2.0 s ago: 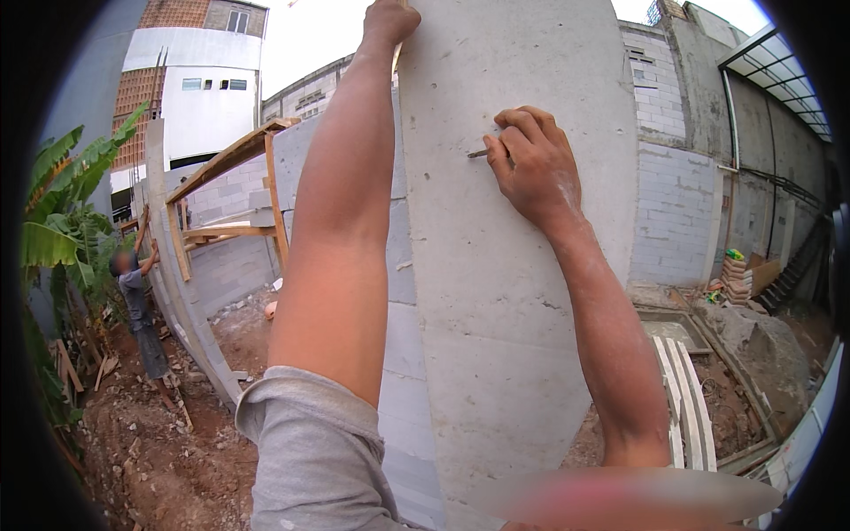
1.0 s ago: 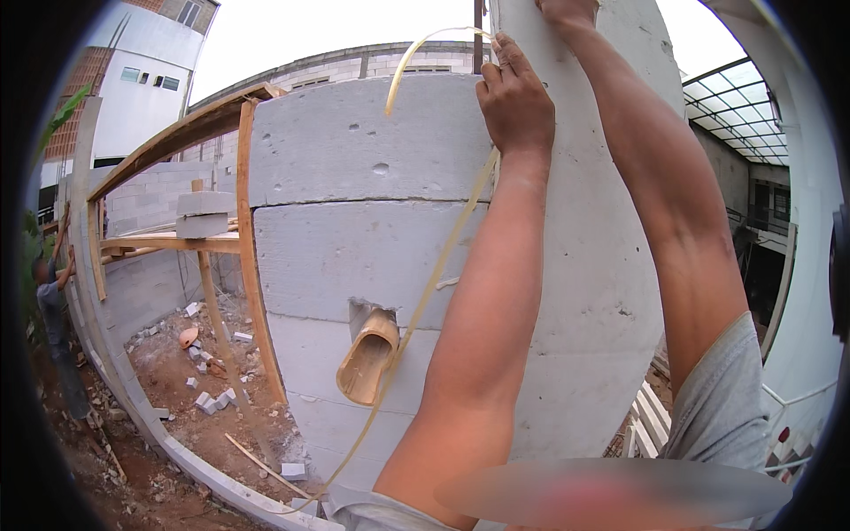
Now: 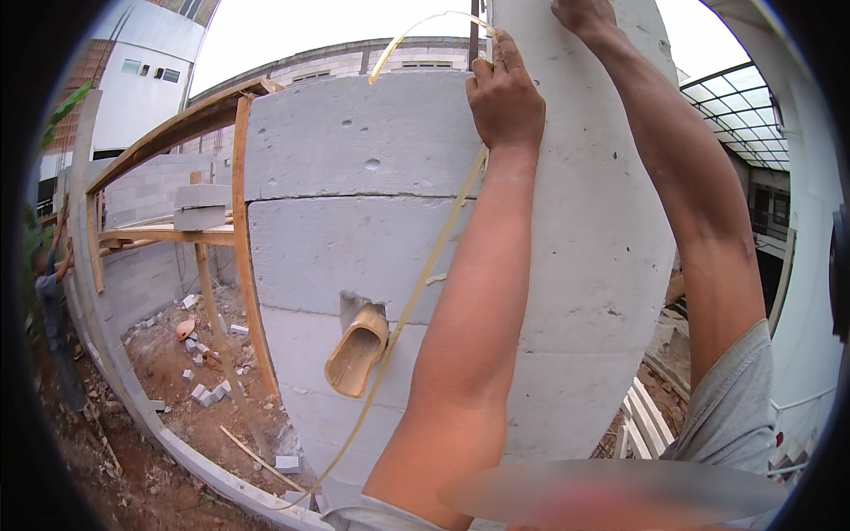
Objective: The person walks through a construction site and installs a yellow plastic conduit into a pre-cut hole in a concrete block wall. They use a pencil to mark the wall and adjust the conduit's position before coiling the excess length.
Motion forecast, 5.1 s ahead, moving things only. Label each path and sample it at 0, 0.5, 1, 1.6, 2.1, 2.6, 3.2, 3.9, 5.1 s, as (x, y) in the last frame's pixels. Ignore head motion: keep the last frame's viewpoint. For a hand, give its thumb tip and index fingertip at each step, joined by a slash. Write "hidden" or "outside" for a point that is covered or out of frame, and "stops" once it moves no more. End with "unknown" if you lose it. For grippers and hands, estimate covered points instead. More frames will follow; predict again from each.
yellow translucent plastic conduit: (428, 269) (423, 280) (425, 269) (434, 121) outside (350, 215) (402, 59) (336, 225) (341, 224)
short dark pencil: hidden hidden outside (596, 76) (596, 82) (596, 81) (591, 75) (602, 83) (603, 75)
left hand: (513, 74)/(493, 34) (521, 70)/(522, 36) (518, 68)/(517, 42) (484, 49)/(460, 26) outside (442, 3)/outside outside outside outside
right hand: outside outside (598, 3)/outside (608, 92)/(604, 77) (606, 101)/(603, 84) (607, 92)/(604, 79) (601, 87)/(597, 75) (613, 98)/(607, 95) (616, 89)/(608, 89)

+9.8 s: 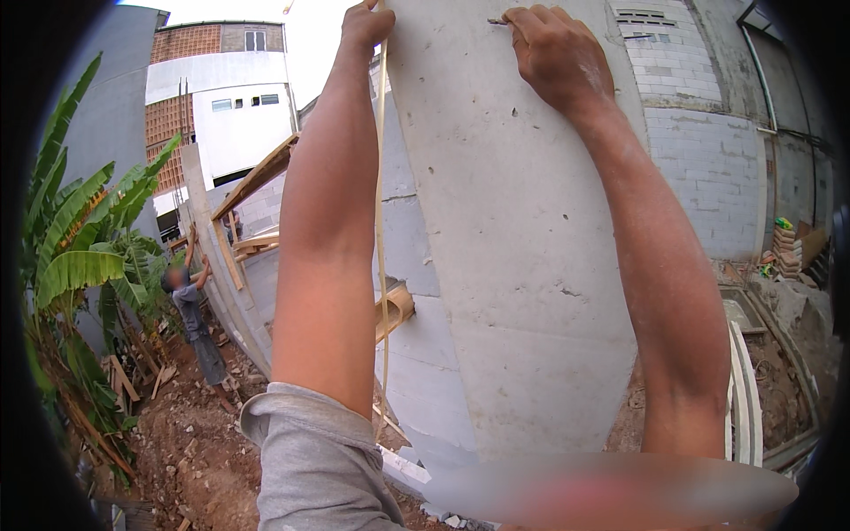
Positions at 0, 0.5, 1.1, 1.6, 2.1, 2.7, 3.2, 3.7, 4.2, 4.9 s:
yellow translucent plastic conduit: (380, 226) (382, 227) (364, 242) (269, 314) (177, 374) (364, 371) (357, 365) (366, 369) (360, 370) (357, 368)
short dark pencil: (498, 21) (500, 21) hidden hidden (554, 58) (556, 28) outside hidden hidden hidden
left hand: (383, 18)/(373, 2) (385, 18)/(375, 3) (357, 23)/(341, 16) (259, 156)/(267, 162) (130, 251)/(142, 261) (372, 294)/(377, 325) (396, 289)/(392, 312) (412, 292)/(403, 310) (410, 294)/(400, 311) (405, 292)/(395, 314)

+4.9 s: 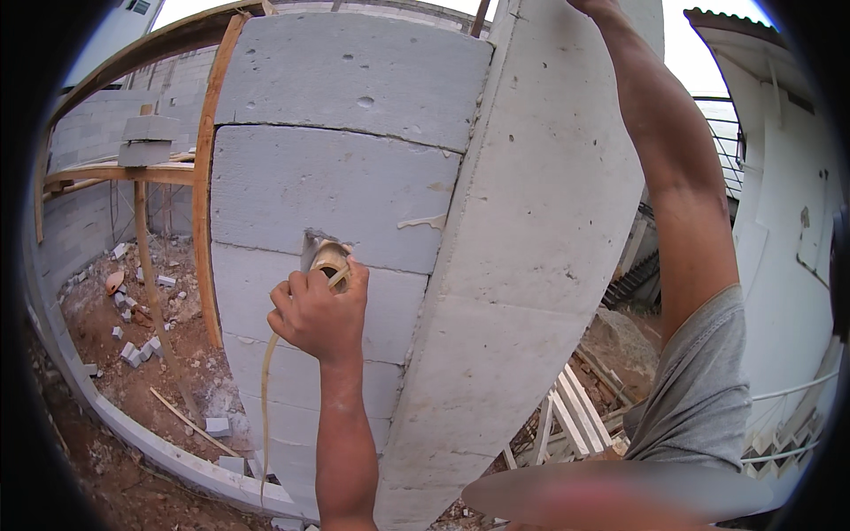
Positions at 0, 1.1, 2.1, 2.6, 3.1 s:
yellow translucent plastic conduit: (264, 378) (268, 381) (266, 380) (279, 383) (277, 406)
right hand: outside outside outside (589, 0)/outside (574, 272)/(565, 264)

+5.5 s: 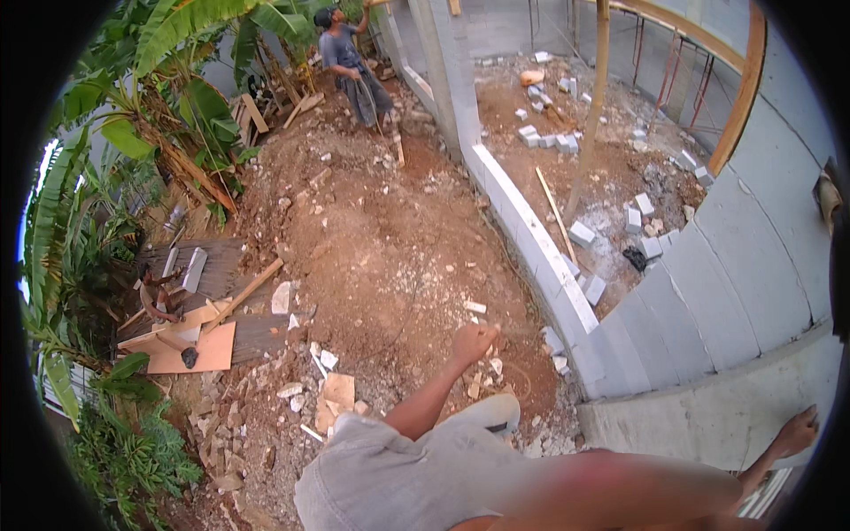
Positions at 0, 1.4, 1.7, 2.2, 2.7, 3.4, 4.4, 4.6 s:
yellow translucent plastic conduit: (518, 374) (412, 286) (328, 254) (358, 294) (363, 194) (314, 166) (319, 112) (329, 111)
short dark pencil: hidden hidden hidden hidden (435, 110) (373, 72) hidden hidden
left hand: (491, 345)/(480, 357) (345, 215)/(356, 236) (181, 226)/(201, 233) (149, 293)/(163, 304) (260, 239)/(268, 255) (255, 187)/(269, 178) (314, 104)/(320, 109) (328, 104)/(332, 110)
right hand: (780, 419)/(780, 428) (450, 326)/(465, 329) (484, 297)/(492, 300) (496, 301)/(513, 306) (413, 128)/(427, 125) (362, 75)/(371, 78) (323, 115)/(327, 115) (327, 112)/(331, 113)

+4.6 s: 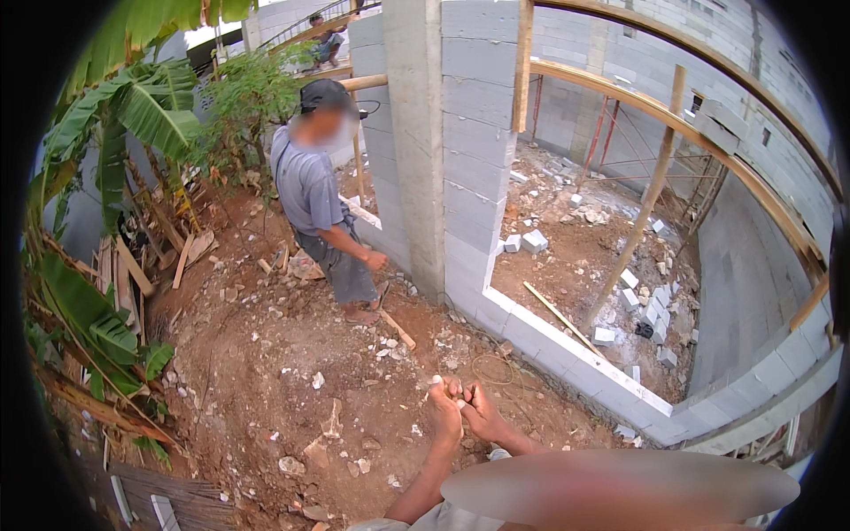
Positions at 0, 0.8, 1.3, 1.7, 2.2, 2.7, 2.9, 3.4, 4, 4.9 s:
yellow translucent plastic conduit: (453, 394) (618, 405) (615, 409) (569, 423) (590, 492) (541, 482) (546, 486) (516, 486) (514, 496) (446, 520)
short dark pencil: hidden hidden hidden hidden hidden hidden (538, 427) (515, 417) (512, 420) (489, 491)
left hand: (434, 378)/(453, 388) (632, 386)/(628, 401) (612, 382)/(622, 388) (503, 398)/(511, 408) (594, 461)/(588, 448) (524, 442)/(507, 451) (543, 465)/(516, 456) (532, 454)/(495, 464) (504, 470)/(474, 462) (415, 525)/(399, 526)
right hand: (455, 401)/(465, 399) (602, 402)/(601, 402) (610, 406)/(620, 403) (591, 422)/(585, 430) (599, 428)/(599, 425) (534, 490)/(536, 470) (533, 453)/(532, 444) (514, 432)/(509, 429) (499, 444)/(498, 432) (495, 526)/(483, 498)

